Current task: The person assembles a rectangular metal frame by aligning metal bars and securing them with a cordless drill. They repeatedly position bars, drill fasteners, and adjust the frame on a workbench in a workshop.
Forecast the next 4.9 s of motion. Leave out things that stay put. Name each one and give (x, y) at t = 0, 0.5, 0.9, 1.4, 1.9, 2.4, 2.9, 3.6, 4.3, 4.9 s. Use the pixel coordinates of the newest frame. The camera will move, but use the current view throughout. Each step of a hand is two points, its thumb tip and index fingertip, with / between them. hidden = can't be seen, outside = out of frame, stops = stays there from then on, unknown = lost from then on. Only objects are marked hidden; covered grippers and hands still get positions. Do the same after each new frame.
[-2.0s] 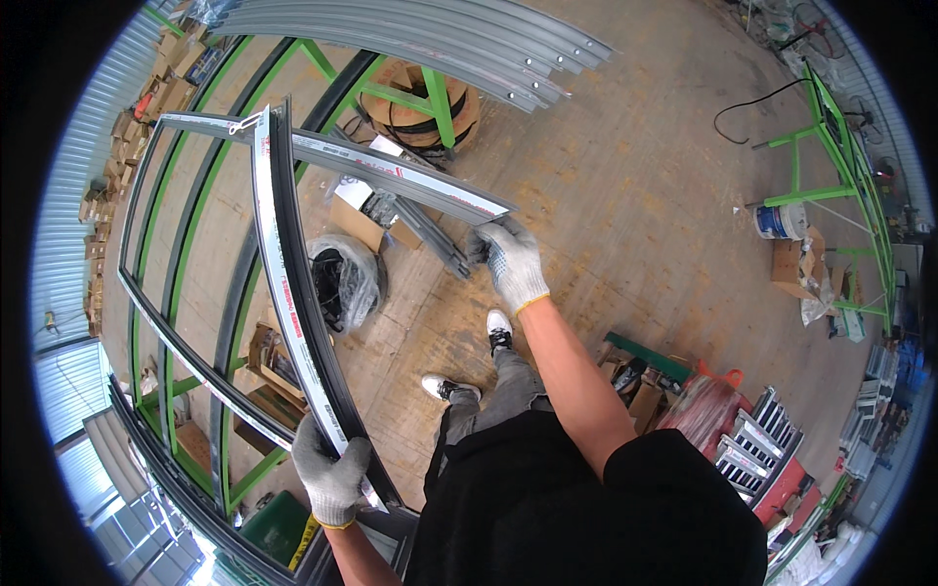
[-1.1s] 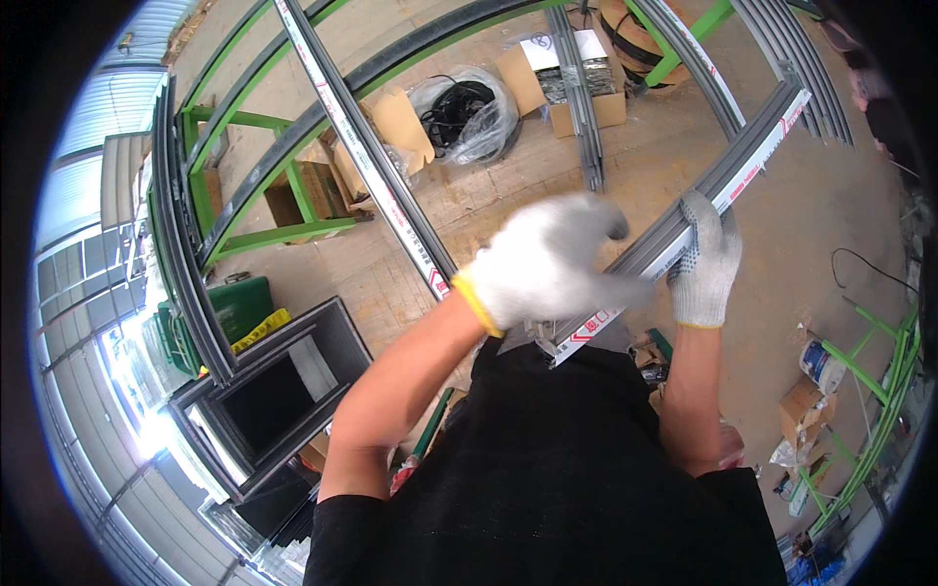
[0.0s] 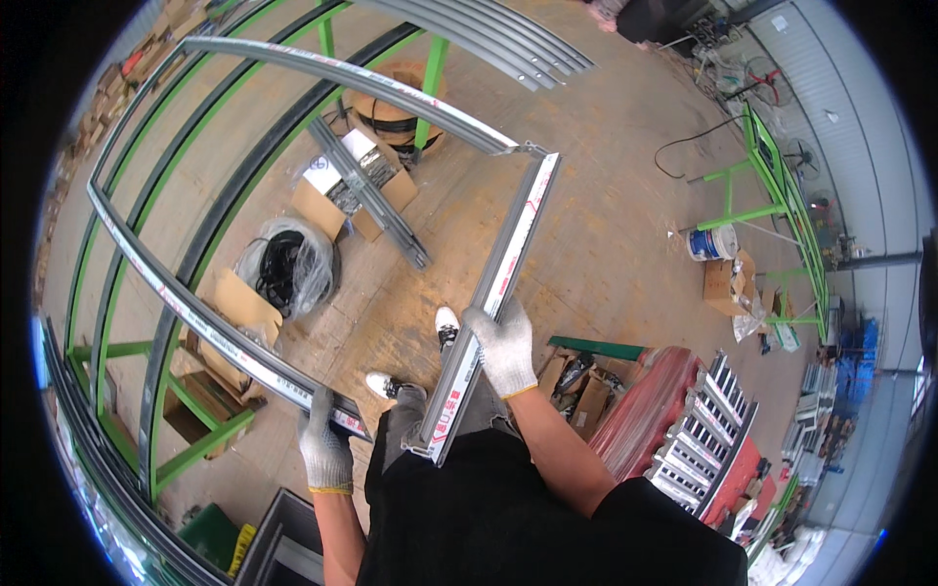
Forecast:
short grey metal bar with white label film: (495, 300) (475, 303) (472, 301) (463, 301) (461, 298) (453, 289) (446, 293) (447, 294) (445, 289) (437, 292)
rectangular grey metal frame: (198, 315) (196, 319) (205, 326) (209, 328) (212, 331) (218, 337) (218, 338) (222, 340) (213, 333) (176, 313)
left hand: (320, 390)/(326, 393) (320, 389)/(327, 392) (325, 391)/(334, 393) (327, 387)/(335, 390) (329, 385)/(339, 385) (309, 358)/(310, 352) (313, 360)/(313, 352) (315, 361)/(319, 351) (315, 366)/(319, 355) (194, 378)/(202, 374)
right hand: (468, 311)/(479, 306) (455, 310)/(465, 308) (450, 299)/(459, 294) (445, 285)/(453, 286) (444, 281)/(450, 284) (394, 389)/(410, 391) (384, 404)/(393, 442) (386, 412)/(396, 439) (378, 415)/(394, 453) (472, 255)/(491, 247)

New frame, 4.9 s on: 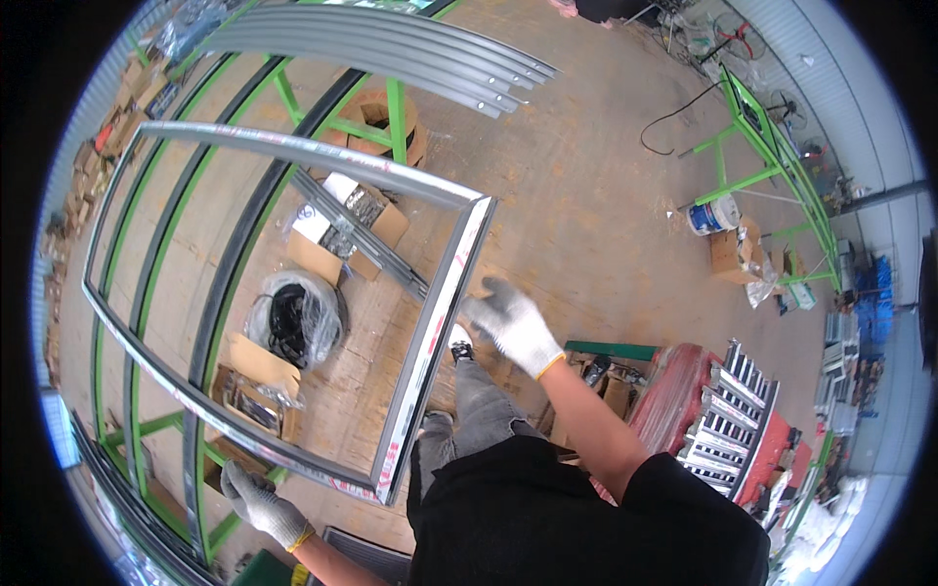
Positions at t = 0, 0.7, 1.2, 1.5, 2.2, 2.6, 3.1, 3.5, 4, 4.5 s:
short grey metal bar with white label film: (437, 344) (437, 320) (439, 298) (431, 315) (412, 336) (408, 348) (443, 397) stops
rectangular grey metal frame: (198, 406) (211, 311) (225, 261) (238, 250) (206, 421) (202, 433) (436, 324) stops
teal cordless drill: hidden hidden hidden hidden hidden (670, 548) (670, 548) (676, 542) (689, 526) (584, 554)
left hand: (228, 461)/(235, 454) (363, 173)/(373, 183) (368, 184)/(373, 193) (238, 324)/(239, 336) (285, 408)/(294, 419) (276, 420)/(290, 428) (377, 466)/(383, 465) (422, 453)/(418, 463) (427, 499)/(429, 484) (456, 470)/(454, 485)
right hand: (463, 307)/(483, 286) (454, 254)/(475, 225) (442, 251)/(466, 228) (445, 228)/(478, 204) (433, 306)/(444, 297) (491, 348)/(485, 340) (589, 507)/(589, 498) (652, 531)/(652, 542) (682, 513)/(680, 514) (552, 541)/(566, 528)

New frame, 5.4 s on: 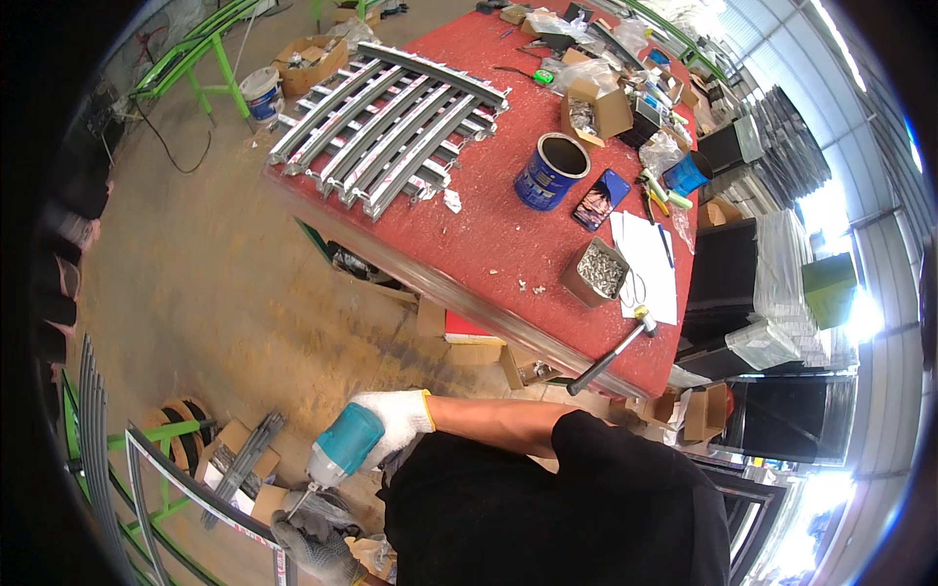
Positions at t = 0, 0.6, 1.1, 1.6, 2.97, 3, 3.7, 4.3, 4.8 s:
short grey metal bar with white label film: (198, 494) (198, 494) (196, 501) (199, 501) (195, 508) (195, 509) (198, 509) (212, 514) (212, 501)
rectangular grey metal frame: (147, 527) (147, 527) outside outside outside outside outside outside outside
teal cordless drill: (346, 442) (327, 444) (297, 458) (290, 456) (300, 447) (300, 445) (303, 437) (306, 418) (311, 405)
left hand: (274, 523)/(279, 508) (328, 559)/(336, 556) (297, 547)/(300, 541) (299, 547)/(301, 541) (301, 540)/(304, 539) (300, 539)/(304, 537) (299, 537)/(304, 532) (295, 547)/(314, 520) (304, 546)/(313, 517)
right hand: (369, 473)/(345, 458) (355, 465)/(328, 451) (327, 475)/(309, 464) (326, 475)/(315, 470) (333, 461)/(307, 454) (332, 460)/(306, 452) (334, 450)/(310, 450) (335, 436)/(315, 430) (339, 422)/(321, 424)

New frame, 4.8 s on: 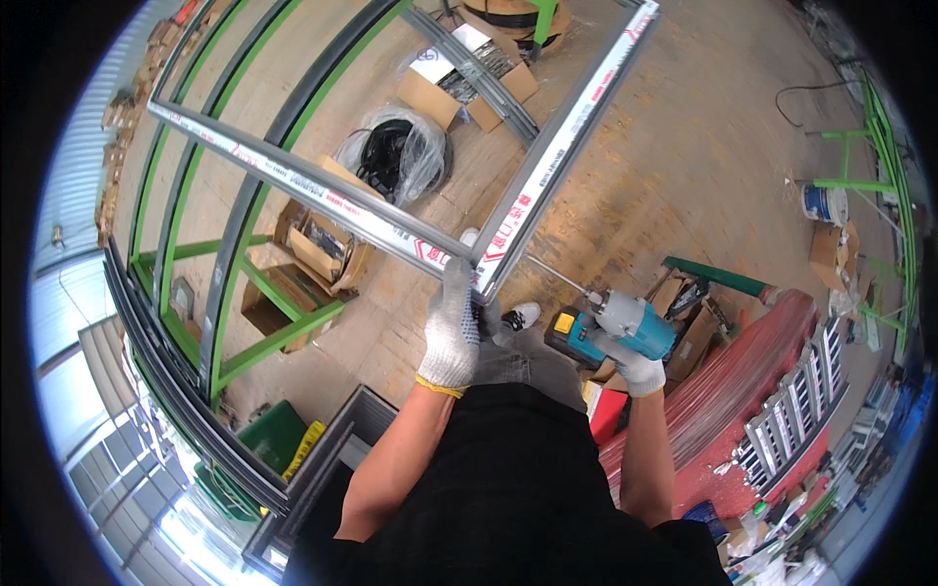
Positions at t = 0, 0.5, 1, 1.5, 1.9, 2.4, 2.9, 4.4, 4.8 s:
short grey metal bar with white label film: (569, 139) (575, 126) (575, 126) (575, 126) (575, 126) (575, 126) (575, 126) (636, 152) (632, 142)
rectangular grey metal frame: (293, 179) outside outside outside outside outside outside (408, 218) (410, 217)
teal cordless drill: (633, 325) (628, 364) (588, 425) (488, 441) (474, 454) (463, 423) (463, 407) (461, 340) (454, 330)
left hand: (456, 258)/(486, 265) (425, 332)/(435, 313) (488, 284)/(511, 271) (488, 318)/(496, 321) (515, 315)/(523, 312) (555, 251)/(539, 277) (538, 294)/(517, 292) (610, 223)/(598, 223) (606, 216)/(590, 216)
right hand: (597, 334)/(600, 313) (596, 368)/(612, 345) (552, 406)/(578, 396) (469, 408)/(499, 413) (463, 424)/(485, 431) (434, 403)/(474, 409) (429, 393)/(461, 393) (441, 327)/(477, 328) (456, 328)/(472, 310)

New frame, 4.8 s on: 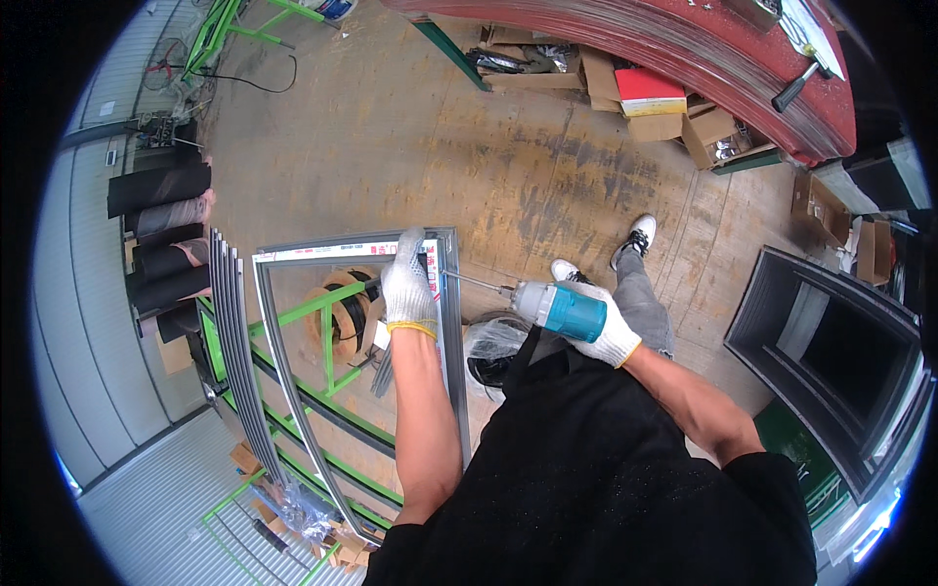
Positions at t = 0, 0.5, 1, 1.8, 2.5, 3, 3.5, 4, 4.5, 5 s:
short grey metal bar with white label film: (349, 248) (349, 250) (352, 254) (358, 257) (362, 253) (344, 256) (357, 268) (363, 271) (359, 270) (352, 271)
rectangular grey metal frame: (456, 381) (457, 385) (454, 384) (459, 381) (460, 391) (453, 421) (460, 443) stops
teal cordless drill: (561, 311) (568, 289) (573, 288) (604, 303) (678, 253) (556, 137) (475, 210) (496, 144) (537, 126) (521, 154)
left hand: (412, 228)/(424, 236) (416, 231)/(427, 242) (418, 235)/(430, 246) (397, 247)/(423, 238) (397, 295)/(418, 291) (462, 335)/(489, 339) (464, 329)/(473, 314) (488, 291)/(488, 281) (491, 291)/(489, 291) (483, 296)/(490, 296)
right hand: (556, 311)/(541, 298) (553, 314)/(545, 291) (556, 317)/(545, 297) (592, 310)/(580, 287) (655, 277)/(651, 260) (566, 173)/(561, 166) (515, 222)/(504, 208) (534, 164)/(518, 163) (571, 158)/(534, 156) (548, 182)/(515, 185)

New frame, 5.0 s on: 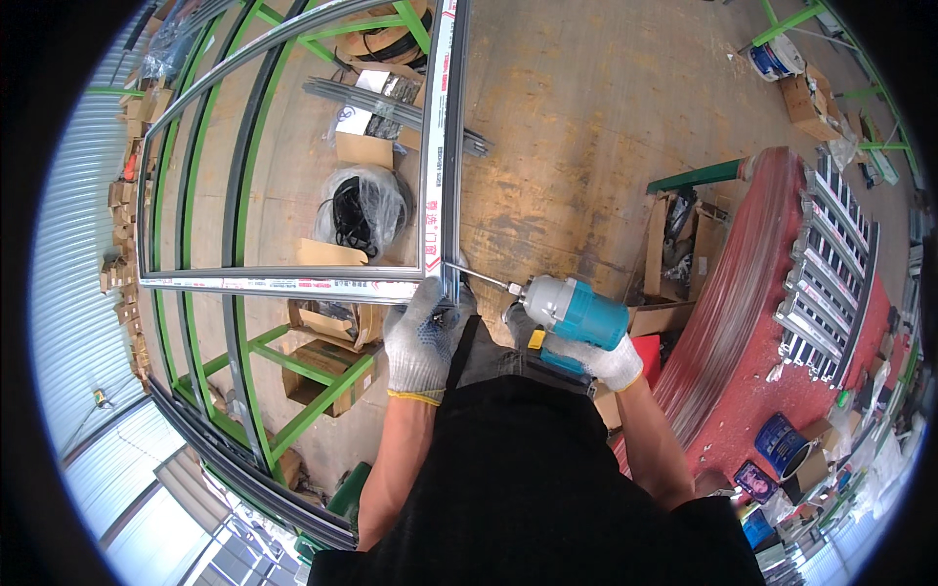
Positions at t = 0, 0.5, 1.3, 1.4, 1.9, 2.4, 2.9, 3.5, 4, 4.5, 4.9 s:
short grey metal bar with white label film: (441, 132) (415, 140) (381, 174) (373, 182) (357, 202) (357, 202) (357, 202) (357, 202) (357, 202) (366, 205) (368, 203)
rectangular grey metal frame: (271, 281) (250, 283) (224, 287) (220, 292) (197, 295) (197, 295) (197, 295) (197, 295) (197, 295) (171, 262) (171, 261)
teal cordless drill: (577, 312) (542, 291) (570, 289) (580, 290) (597, 283) (613, 269) (624, 208) (583, 180) (581, 173) (527, 184) (522, 178)
left hand: (427, 279)/(428, 280) (392, 292)/(395, 293) (352, 331)/(364, 331) (340, 341)/(354, 340) (335, 390)/(335, 371) (417, 263)/(435, 269) (417, 168)/(427, 165) (368, 109)/(393, 124) (390, 108)/(400, 123) (376, 72)/(388, 87) (380, 70)/(387, 85)
right hand: (548, 337)/(546, 305) (533, 303)/(526, 268) (549, 310)/(542, 282) (558, 311)/(550, 286) (566, 301)/(567, 273) (571, 285)/(575, 257) (575, 228)/(581, 201) (546, 198)/(548, 162) (549, 198)/(547, 160) (503, 198)/(510, 176) (491, 194)/(496, 169)

